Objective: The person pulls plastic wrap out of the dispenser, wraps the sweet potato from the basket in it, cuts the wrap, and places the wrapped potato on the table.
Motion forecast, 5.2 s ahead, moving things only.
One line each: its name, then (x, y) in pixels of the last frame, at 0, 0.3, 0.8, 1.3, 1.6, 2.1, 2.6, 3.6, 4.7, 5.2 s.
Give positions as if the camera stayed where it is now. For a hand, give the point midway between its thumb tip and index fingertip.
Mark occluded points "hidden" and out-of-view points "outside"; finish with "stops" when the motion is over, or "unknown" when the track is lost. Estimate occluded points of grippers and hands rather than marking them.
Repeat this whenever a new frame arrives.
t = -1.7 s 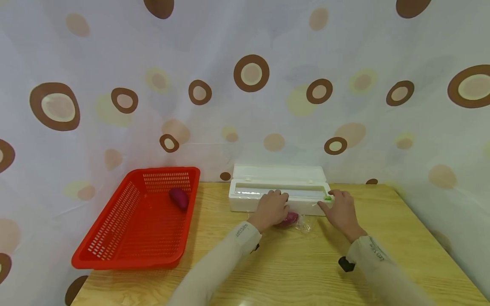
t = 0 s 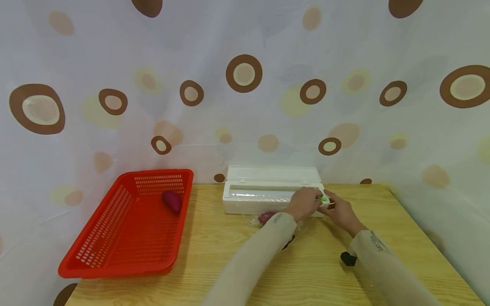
purple sweet potato in plastic wrap: (268, 218) (268, 218) (268, 218) (268, 218) (268, 218) (268, 218) (268, 218) (268, 218) (278, 228) (279, 228)
green slide cutter: (325, 199) (324, 199) hidden hidden hidden hidden (224, 193) hidden (225, 194) (225, 194)
left hand: (325, 198) (325, 196) (329, 197) (326, 197) (324, 197) (308, 196) (233, 195) (234, 195) (274, 217) (275, 217)
right hand: (323, 196) (323, 196) (323, 196) (323, 198) (323, 198) (323, 198) (321, 198) (321, 198) (291, 216) (290, 215)

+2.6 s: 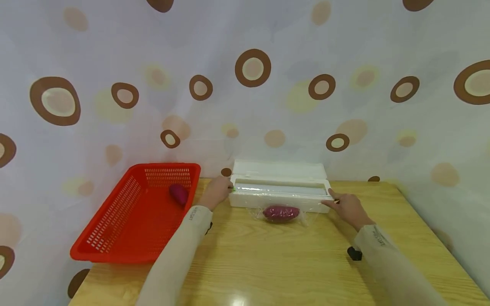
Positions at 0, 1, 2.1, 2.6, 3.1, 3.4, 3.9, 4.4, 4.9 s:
purple sweet potato in plastic wrap: (281, 212) (281, 212) (287, 218) (288, 219) (286, 224) (283, 224) (279, 221) (279, 215) (278, 215)
left hand: (240, 190) (241, 189) (280, 212) (281, 212) (279, 215) (275, 218) (276, 217) (277, 212) (276, 213)
right hand: (327, 195) (327, 194) (297, 212) (296, 211) (295, 218) (293, 217) (294, 214) stops

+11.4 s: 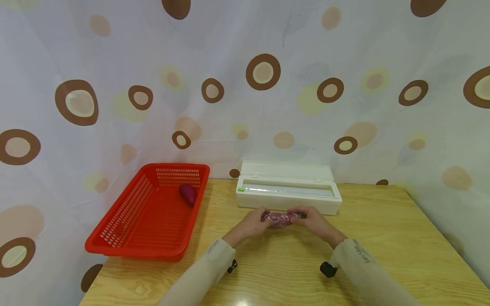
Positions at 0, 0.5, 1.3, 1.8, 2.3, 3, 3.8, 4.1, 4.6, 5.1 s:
purple sweet potato in plastic wrap: (279, 219) (264, 220) (236, 218) (227, 215) (223, 213) (224, 221) (210, 214) stops
left hand: (277, 215) (261, 214) (233, 199) (229, 197) (225, 197) (231, 188) (261, 187) (268, 186) stops
right hand: (292, 213) (279, 214) (248, 217) (237, 217) (233, 215) (247, 214) (297, 197) (309, 190) stops

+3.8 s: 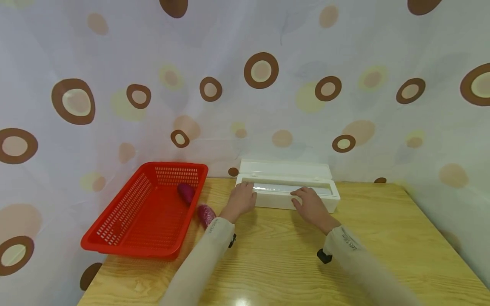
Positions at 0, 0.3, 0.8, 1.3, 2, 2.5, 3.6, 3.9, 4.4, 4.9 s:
clear plastic wrap sheet: (279, 190) (279, 190) (284, 190) (283, 189) (283, 188) (284, 187) (285, 185) (284, 183) stops
left hand: (259, 186) (266, 185) (268, 189) (268, 187) (269, 183) (269, 180) (263, 178) (263, 175) (261, 172) (261, 169)
right hand: (295, 196) (307, 189) (306, 188) (306, 189) (306, 187) (309, 185) (314, 180) (316, 177) (315, 174) (317, 171)

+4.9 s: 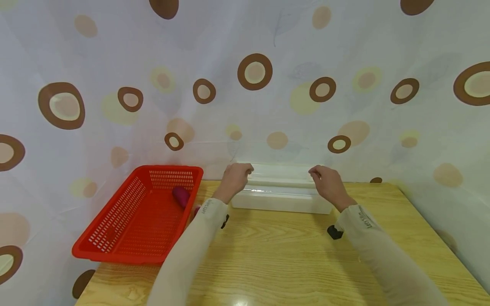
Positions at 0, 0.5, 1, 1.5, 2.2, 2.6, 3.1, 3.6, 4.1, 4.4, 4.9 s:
clear plastic wrap sheet: (281, 181) (282, 179) (282, 176) (282, 173) (283, 170) (284, 168) (284, 169) (285, 168) (286, 175) (286, 186) (284, 212)
left hand: (257, 171) (258, 169) (257, 165) (257, 155) (257, 149) (256, 146) (256, 145) (256, 144) (256, 158) (254, 182) (253, 227)
right hand: (313, 173) (315, 170) (317, 166) (318, 158) (320, 151) (322, 148) (324, 148) (326, 147) (331, 160) (332, 182) (326, 230)

